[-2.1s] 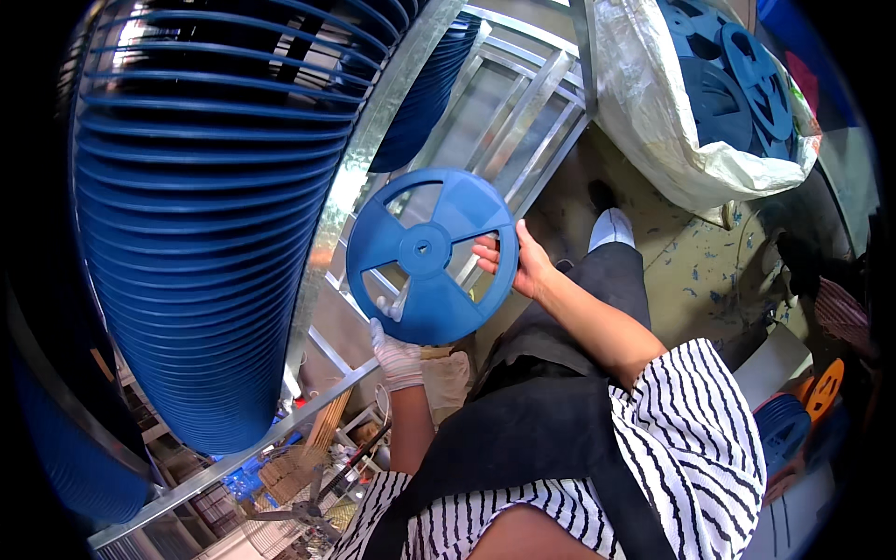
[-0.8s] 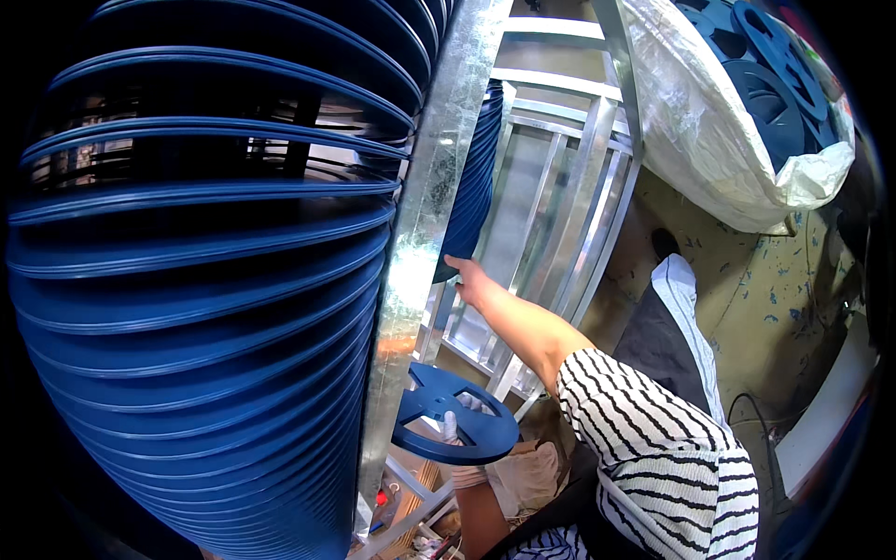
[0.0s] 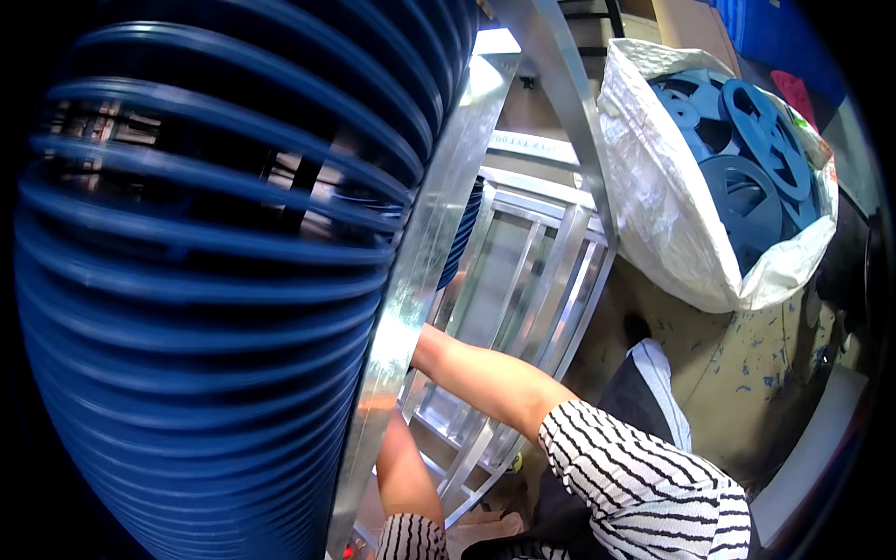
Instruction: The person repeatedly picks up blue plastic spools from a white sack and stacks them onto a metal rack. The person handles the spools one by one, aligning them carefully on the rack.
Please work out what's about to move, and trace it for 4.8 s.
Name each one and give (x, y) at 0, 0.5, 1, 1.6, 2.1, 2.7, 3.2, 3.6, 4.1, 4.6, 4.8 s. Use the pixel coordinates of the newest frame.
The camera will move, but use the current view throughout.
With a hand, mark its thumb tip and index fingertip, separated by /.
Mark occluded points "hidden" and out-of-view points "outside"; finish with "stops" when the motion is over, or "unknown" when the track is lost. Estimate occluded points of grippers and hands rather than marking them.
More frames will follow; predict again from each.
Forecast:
blue plastic spool: hidden hidden (418, 280) (413, 283) (400, 285) (404, 279) (406, 274) (404, 274) (411, 265) (408, 266) (397, 264)
left hand: (351, 347)/(370, 332) (372, 266)/(390, 254) (378, 244)/(395, 232) (380, 238)/(394, 225) (378, 252)/(392, 234) (371, 245)/(391, 232) (374, 242)/(393, 224) (373, 244)/(387, 228) (371, 237)/(386, 221) (365, 241)/(379, 222) (350, 251)/(368, 227)
right hand: (379, 286)/(365, 286) (444, 245)/(418, 259) (477, 170)/(493, 152) (465, 193)/(490, 155) (433, 258)/(427, 249) (425, 269)/(406, 251) (463, 300)/(448, 259) (538, 368)/(534, 331) (581, 379)/(585, 344) (613, 406)/(618, 374) (636, 411)/(641, 380)

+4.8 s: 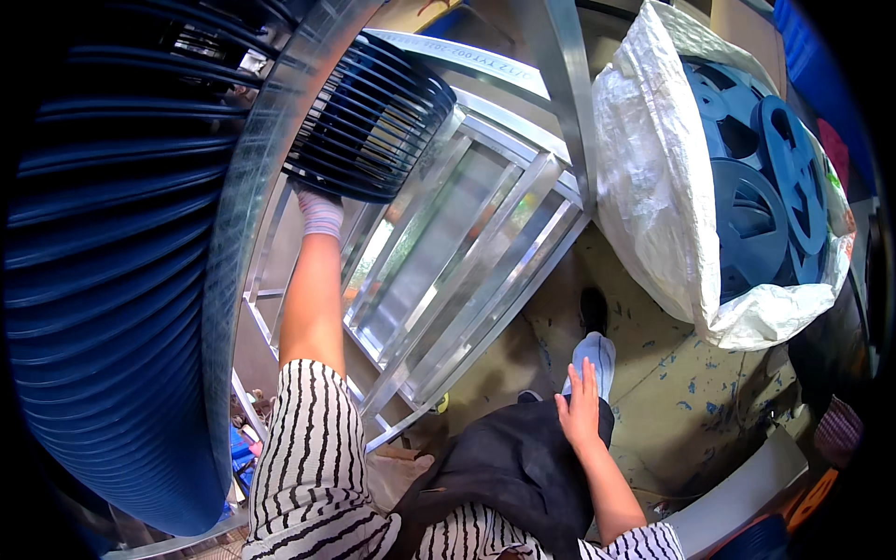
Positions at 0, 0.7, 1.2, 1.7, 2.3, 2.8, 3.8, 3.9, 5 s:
blue plastic spool: (337, 186) (332, 209) (348, 210) hidden hidden hidden hidden hidden hidden
left hand: (289, 167)/(315, 144) (289, 151)/(307, 140) (289, 162)/(316, 144) (462, 337)/(450, 306) (503, 385)/(504, 366) (628, 471)/(637, 453) (601, 531)/(608, 511) (599, 532)/(605, 511) outside

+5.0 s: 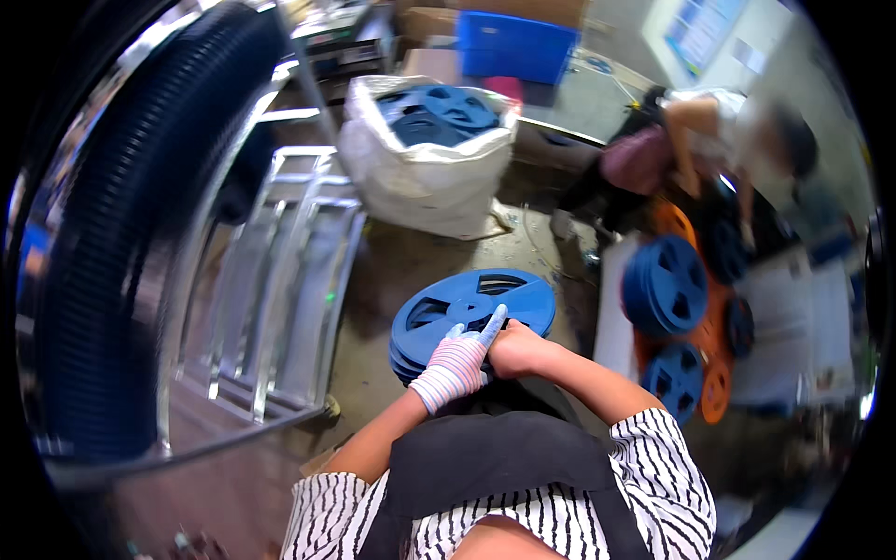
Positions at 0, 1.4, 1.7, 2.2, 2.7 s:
stack of blue plastic spools: (472, 329) (417, 219) (430, 218) (425, 233) (412, 209)
blue plastic spool: (473, 309) (400, 219) (412, 219) (414, 231) (341, 245)
left hand: (490, 367)/(505, 306) (441, 263)/(396, 233) (364, 284)/(338, 277) (328, 266)/(316, 261) (367, 262)/(363, 263)
right hand: (501, 363)/(493, 356) (433, 221)/(432, 224) (477, 192)/(465, 195) (484, 193)/(472, 197) (426, 210)/(426, 218)

